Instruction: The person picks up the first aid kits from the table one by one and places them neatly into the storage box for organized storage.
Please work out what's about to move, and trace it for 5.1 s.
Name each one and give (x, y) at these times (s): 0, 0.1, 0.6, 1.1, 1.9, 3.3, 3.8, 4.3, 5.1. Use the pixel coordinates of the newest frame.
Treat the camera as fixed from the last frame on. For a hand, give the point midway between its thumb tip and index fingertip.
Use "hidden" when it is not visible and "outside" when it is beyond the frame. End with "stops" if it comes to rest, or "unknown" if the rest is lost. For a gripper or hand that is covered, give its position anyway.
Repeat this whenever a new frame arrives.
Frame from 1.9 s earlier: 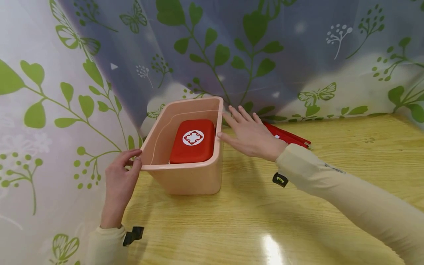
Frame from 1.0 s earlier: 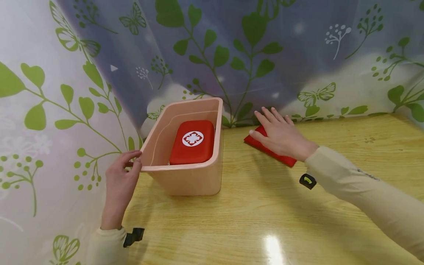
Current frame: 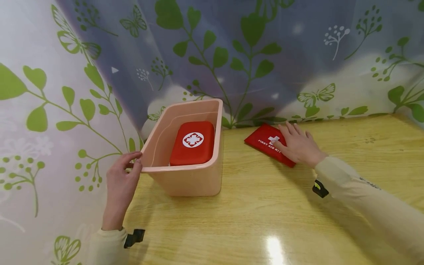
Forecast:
flat red first aid zipper pouch: (275, 143) (275, 143) (275, 142) (275, 143) (275, 146) (280, 156) (277, 155) (274, 149) (269, 136)
right hand: (273, 134) (273, 136) (273, 141) (275, 141) (278, 142) (287, 147) (286, 145) (285, 139) (281, 127)

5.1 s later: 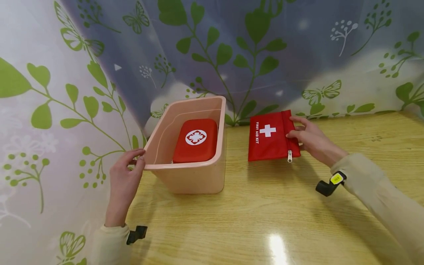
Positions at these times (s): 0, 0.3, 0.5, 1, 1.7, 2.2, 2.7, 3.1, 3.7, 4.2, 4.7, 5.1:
flat red first aid zipper pouch: (273, 135) (272, 130) (273, 128) (272, 122) (270, 115) (269, 110) (261, 105) (251, 105) (238, 106) (229, 108) (220, 110) (212, 112)
right hand: (284, 125) (285, 121) (285, 119) (285, 112) (285, 105) (284, 101) (277, 96) (268, 96) (255, 97) (246, 99) (236, 101) (229, 103)

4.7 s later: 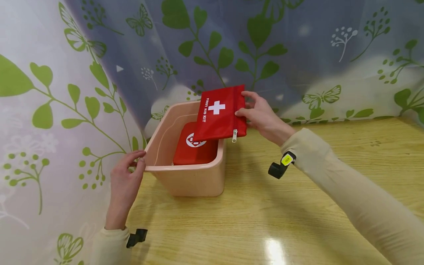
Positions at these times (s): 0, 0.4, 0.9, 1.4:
flat red first aid zipper pouch: (221, 112) (214, 115) (205, 118) hidden
right hand: (238, 104) (230, 106) (221, 108) unknown

